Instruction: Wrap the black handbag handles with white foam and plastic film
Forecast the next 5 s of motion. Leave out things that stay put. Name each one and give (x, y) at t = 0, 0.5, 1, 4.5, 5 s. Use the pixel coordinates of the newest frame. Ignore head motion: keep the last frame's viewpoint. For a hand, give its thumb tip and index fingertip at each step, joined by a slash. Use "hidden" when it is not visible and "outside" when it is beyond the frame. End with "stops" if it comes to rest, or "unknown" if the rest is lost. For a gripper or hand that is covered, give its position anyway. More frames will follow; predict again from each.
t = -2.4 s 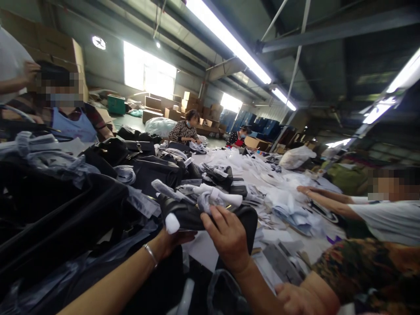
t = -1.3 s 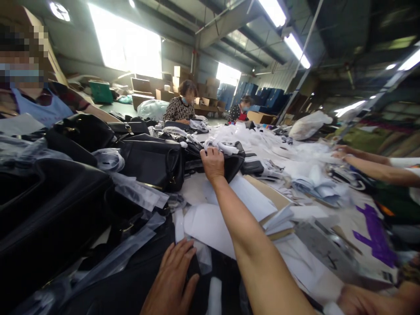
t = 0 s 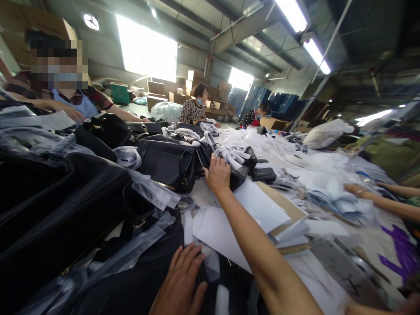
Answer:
small black handbag with wrapped handles: (228, 166) (226, 164) (225, 162) (218, 169) (218, 169)
right hand: (206, 167)/(213, 154) (215, 167)/(213, 161) (206, 171)/(214, 163) unknown

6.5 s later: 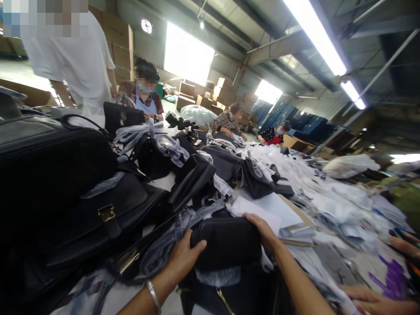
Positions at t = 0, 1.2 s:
black handbag with gold zipper: (226, 242) (223, 279)
black flap handbag: (193, 180) (183, 178)
right hand: (248, 215)/(242, 216) (212, 250)/(218, 213)

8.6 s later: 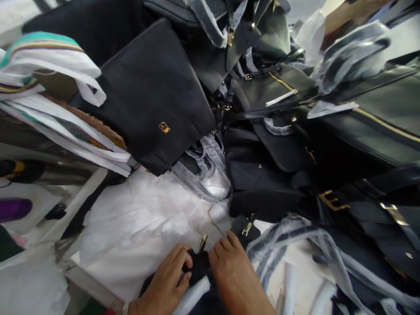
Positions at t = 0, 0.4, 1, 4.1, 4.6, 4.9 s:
black handbag with gold clasp and foam strips: (197, 284) (197, 287) (191, 283) hidden (204, 306) (210, 306)
long strap in plastic film: (285, 232) (285, 232) (285, 232) (285, 232) (256, 247) (264, 241)
left hand: (185, 274)/(190, 270) (190, 252)/(202, 251) (188, 245)/(191, 248) unknown
right hand: (213, 260)/(211, 260) (213, 251)/(212, 242) (203, 241)/(200, 247) unknown

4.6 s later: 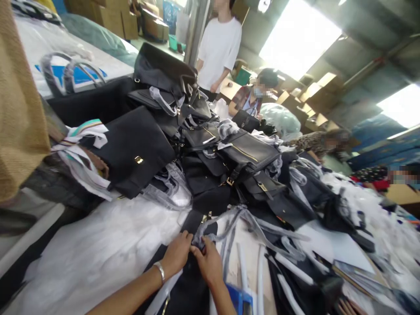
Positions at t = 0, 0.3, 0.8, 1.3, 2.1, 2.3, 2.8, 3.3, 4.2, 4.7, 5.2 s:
black handbag with gold clasp and foam strips: (184, 280) (188, 278) (194, 276) stops
long strap in plastic film: (213, 229) (217, 223) (224, 226) (223, 226) (243, 238) (248, 224) (231, 212) (220, 217) (217, 226) (218, 225) (219, 224)
left hand: (188, 243)/(194, 240) (189, 240)/(192, 239) (226, 228)/(223, 238) (224, 237)/(222, 235) (224, 246)/(223, 249) (221, 231)/(218, 240) (222, 233)/(220, 243) (222, 239)/(221, 245) (208, 245)/(209, 233) unknown
right hand: (197, 247)/(201, 235) (204, 238)/(205, 243) (217, 243)/(215, 238) (213, 254)/(209, 249) (288, 218)/(278, 215) (295, 210)/(285, 205) (226, 213)/(226, 213) (221, 227)/(216, 234) (210, 240)/(210, 236) unknown

